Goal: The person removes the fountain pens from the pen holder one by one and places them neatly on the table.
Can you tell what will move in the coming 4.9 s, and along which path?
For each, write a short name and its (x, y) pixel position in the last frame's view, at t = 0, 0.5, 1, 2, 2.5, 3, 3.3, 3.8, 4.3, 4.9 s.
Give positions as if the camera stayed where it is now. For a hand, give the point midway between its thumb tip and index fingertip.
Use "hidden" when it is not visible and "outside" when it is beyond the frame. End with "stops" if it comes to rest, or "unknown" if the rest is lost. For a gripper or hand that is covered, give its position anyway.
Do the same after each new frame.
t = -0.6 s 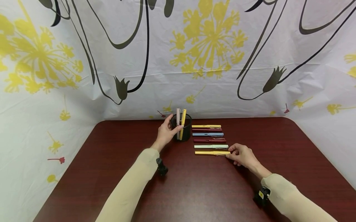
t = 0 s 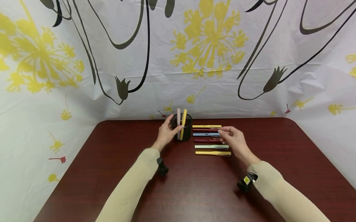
yellow fountain pen: (184, 124) (184, 124) (184, 124) (183, 125) (187, 121) (191, 114) (203, 115) (216, 146) (213, 156) (213, 159)
right hand: (222, 131) (198, 112) (189, 111) (188, 110) (192, 108) (205, 102) (222, 108) (236, 138) (234, 151) (232, 159)

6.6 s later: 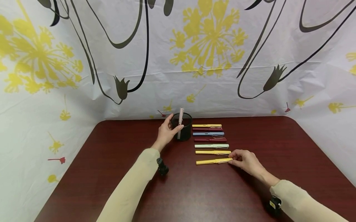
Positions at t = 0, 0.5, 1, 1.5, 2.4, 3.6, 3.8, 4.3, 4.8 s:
pale pink fountain pen: (180, 123) (180, 123) (180, 123) (180, 123) (180, 123) (180, 124) (180, 124) (180, 123) (183, 114)
right hand: (232, 160) (233, 160) (232, 160) (234, 155) (203, 110) (184, 109) (184, 109) (184, 110) (191, 104)

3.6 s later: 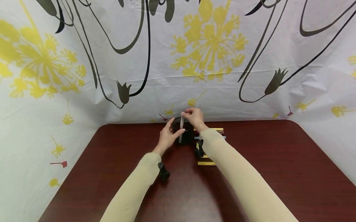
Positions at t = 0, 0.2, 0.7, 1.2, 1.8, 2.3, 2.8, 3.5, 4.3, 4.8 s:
pale pink fountain pen: (181, 127) (181, 127) (182, 126) (184, 118) (202, 116) (216, 147) (218, 161) (216, 169) stops
right hand: (186, 112) (185, 113) (186, 113) (192, 107) (221, 109) (235, 139) (237, 153) (235, 168) (236, 172) (235, 171)

